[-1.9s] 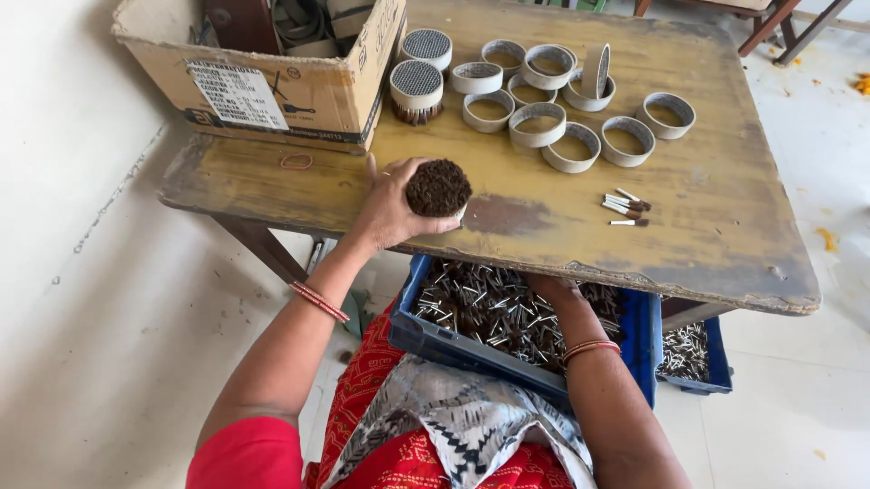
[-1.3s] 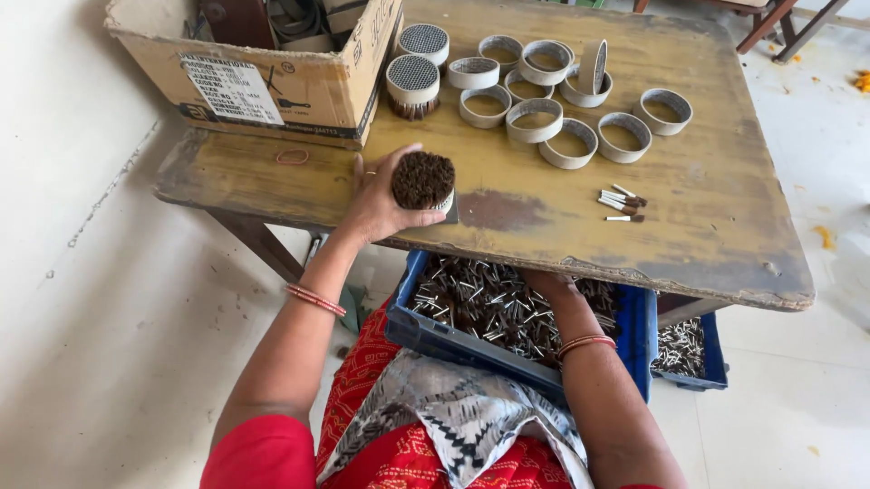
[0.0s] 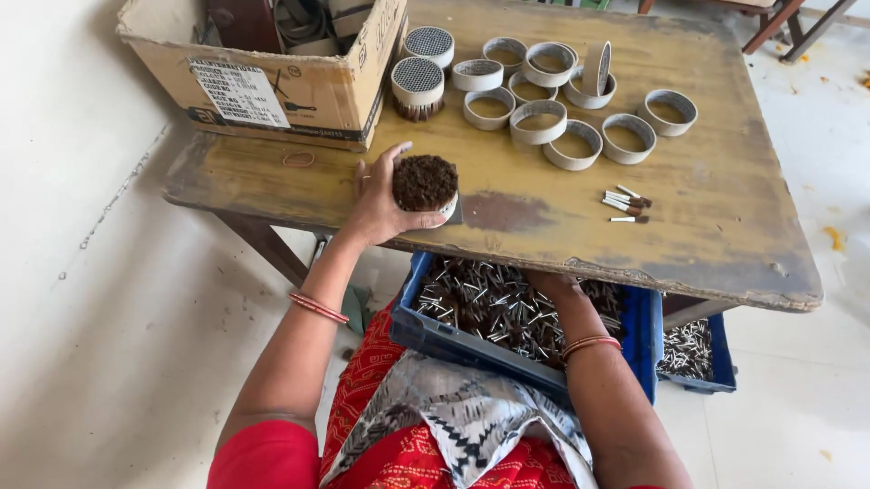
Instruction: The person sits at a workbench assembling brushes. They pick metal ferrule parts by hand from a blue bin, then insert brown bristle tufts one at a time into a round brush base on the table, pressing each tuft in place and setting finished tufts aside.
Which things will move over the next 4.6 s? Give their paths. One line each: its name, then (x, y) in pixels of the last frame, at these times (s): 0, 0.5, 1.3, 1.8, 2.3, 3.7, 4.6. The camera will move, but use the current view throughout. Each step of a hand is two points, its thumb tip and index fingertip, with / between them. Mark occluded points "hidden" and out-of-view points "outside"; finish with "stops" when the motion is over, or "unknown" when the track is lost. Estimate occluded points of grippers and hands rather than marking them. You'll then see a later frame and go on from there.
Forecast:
tape ring packed with brown bristle tufts: (426, 187) (433, 186) (428, 179) (433, 175) (432, 132) (425, 101) (425, 101)
left hand: (442, 222)/(404, 147) (454, 214)/(420, 157) (444, 215)/(407, 145) (456, 205)/(418, 154) (438, 160)/(448, 136) (529, 297)/(539, 290) (542, 291)/(521, 264)
right hand: (520, 248)/(523, 233) (520, 246)/(523, 232) (519, 252)/(522, 237) (516, 256)/(519, 244) (516, 255)/(522, 237) (563, 281)/(576, 259) (497, 393)/(516, 374)

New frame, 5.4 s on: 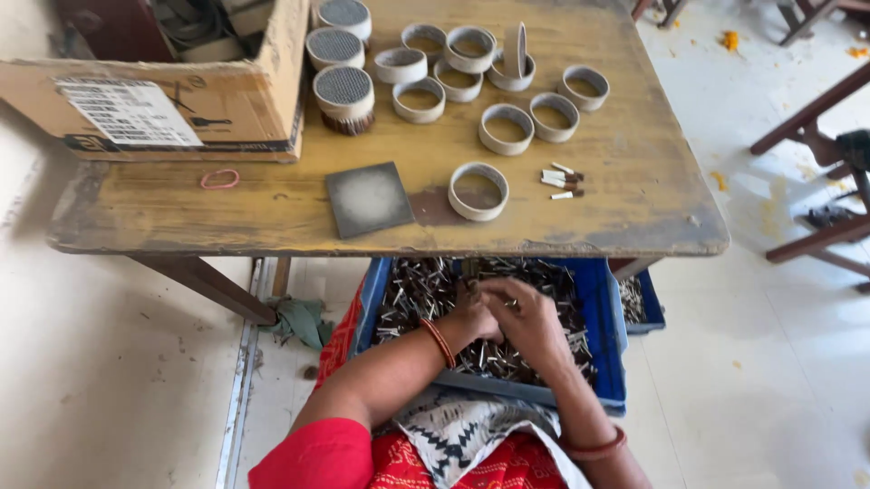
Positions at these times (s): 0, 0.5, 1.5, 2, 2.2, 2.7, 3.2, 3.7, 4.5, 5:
handful of white-stemmed bristle tufts: (492, 304) (507, 299) (504, 302) (505, 302) (498, 301) (516, 312) (492, 292) (494, 298) (495, 295) (491, 289)
left hand: (506, 343)/(514, 301) (491, 321)/(491, 297) (504, 321)/(499, 317) (501, 332)/(503, 317) (502, 321)/(505, 311) (509, 340)/(512, 318) (508, 289)/(510, 292) (517, 303)/(519, 300) (513, 291)/(516, 292) (510, 314)/(500, 289)
right hand: (489, 302)/(484, 287) (513, 297)/(525, 270) (519, 294)/(519, 281) (505, 299)/(518, 270) (523, 294)/(522, 280) (517, 314)/(534, 279) (516, 302)/(517, 289) (531, 296)/(528, 284) (528, 297)/(523, 283) (513, 296)/(509, 285)

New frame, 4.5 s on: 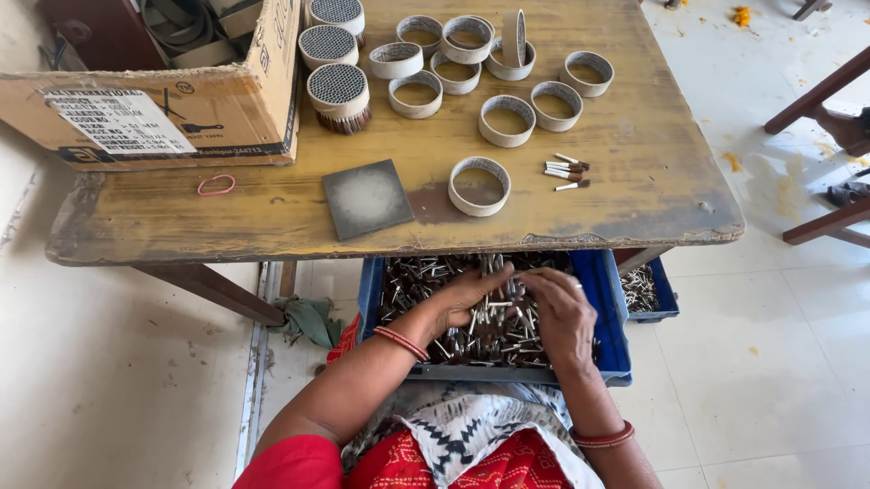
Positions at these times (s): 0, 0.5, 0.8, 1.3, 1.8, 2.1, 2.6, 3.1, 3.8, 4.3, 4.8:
left hand: (515, 282)/(518, 283) (512, 306)/(502, 281) (508, 271)/(512, 274) (512, 306)/(510, 284) (492, 257)/(498, 264) (487, 257)/(495, 265) (514, 304)/(509, 273) (508, 309)/(509, 287) (509, 307)/(511, 279) (507, 302)/(501, 283) (507, 303)/(502, 280)
right hand: (530, 288)/(524, 274) (514, 287)/(510, 276) (499, 305)/(502, 284) (511, 295)/(518, 271) (506, 311)/(488, 284) (499, 330)/(487, 309) (515, 288)/(524, 262) (510, 291)/(507, 275) (504, 294)/(506, 274) (504, 298)/(500, 281) (510, 298)/(500, 285)

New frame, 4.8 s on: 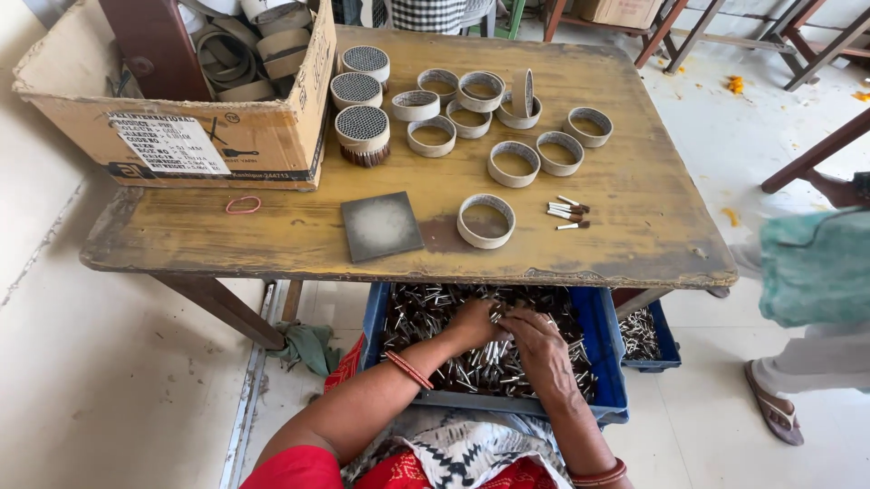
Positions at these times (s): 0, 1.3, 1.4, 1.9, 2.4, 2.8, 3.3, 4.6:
handful of white-stemmed bristle tufts: (498, 314) (496, 334) (499, 336) (495, 319) (509, 319) (502, 317) stops
left hand: (510, 339)/(506, 317) (512, 314)/(518, 312) (520, 338)/(528, 335) (496, 298)/(501, 307) (516, 338)/(509, 321) (516, 313)/(522, 322) (516, 315)/(522, 316) (510, 335)/(514, 321)
right hand: (514, 332)/(505, 319) (489, 347)/(505, 301) (486, 353)/(503, 296) (510, 346)/(507, 328) (514, 319)/(526, 294) (519, 326)/(520, 316) (529, 322)/(532, 313) (524, 336)/(519, 321)

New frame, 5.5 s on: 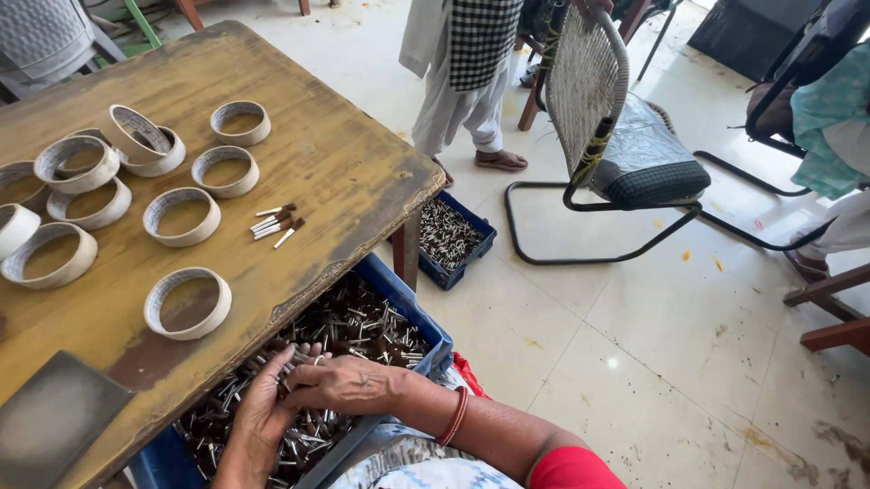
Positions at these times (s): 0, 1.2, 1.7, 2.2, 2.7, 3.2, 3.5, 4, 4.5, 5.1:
left hand: (292, 349)/(306, 347) (299, 353)/(306, 341) (312, 379)/(308, 358) (318, 369)/(313, 347) (330, 370)/(330, 354) (319, 371)/(315, 352) (315, 364)/(314, 343) (308, 360)/(314, 353) (313, 358)/(312, 343) (325, 360)/(307, 345)
right hand: (315, 404)/(293, 401) (319, 359)/(302, 343) (296, 395)/(284, 356) (302, 368)/(291, 359) (306, 355)/(303, 343) (306, 368)/(295, 349) (314, 378)/(296, 357) (301, 375)/(291, 333) (296, 405)/(276, 354) (304, 357)/(295, 345)

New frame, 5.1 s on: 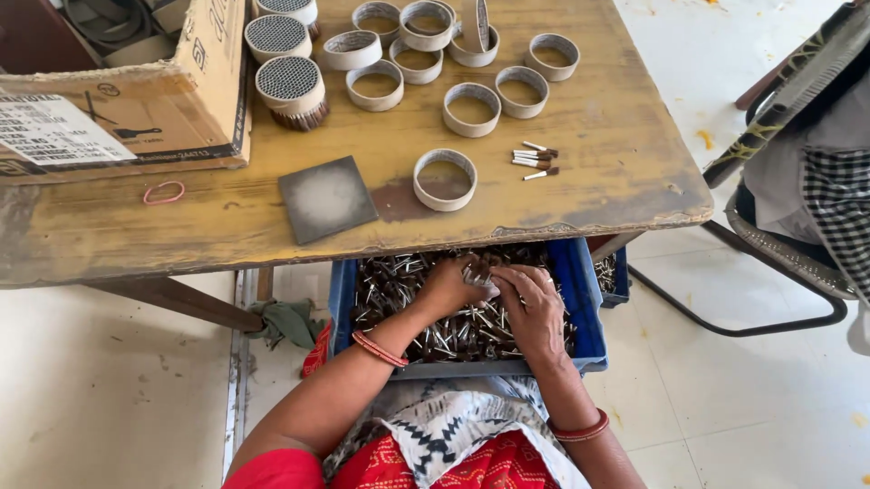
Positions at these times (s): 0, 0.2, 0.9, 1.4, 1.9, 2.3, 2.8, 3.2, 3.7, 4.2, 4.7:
left hand: (494, 295)/(484, 272) (494, 293)/(487, 271) (490, 293)/(482, 273) (494, 284)/(493, 262) (487, 273)/(489, 267) (487, 261)/(494, 268) (485, 268)/(489, 262) (494, 306)/(504, 285) (499, 298)/(508, 281) (497, 290)/(502, 276) (491, 266)/(500, 266)
right hand: (497, 282)/(497, 268) (496, 285)/(495, 271) (488, 291)/(482, 275) (505, 273)/(511, 258) (503, 282)/(503, 271) (472, 316)/(454, 298) (462, 315)/(469, 284) (462, 320)/(471, 259) (474, 311)/(488, 253) (493, 288)/(507, 252) (474, 310)/(460, 294)

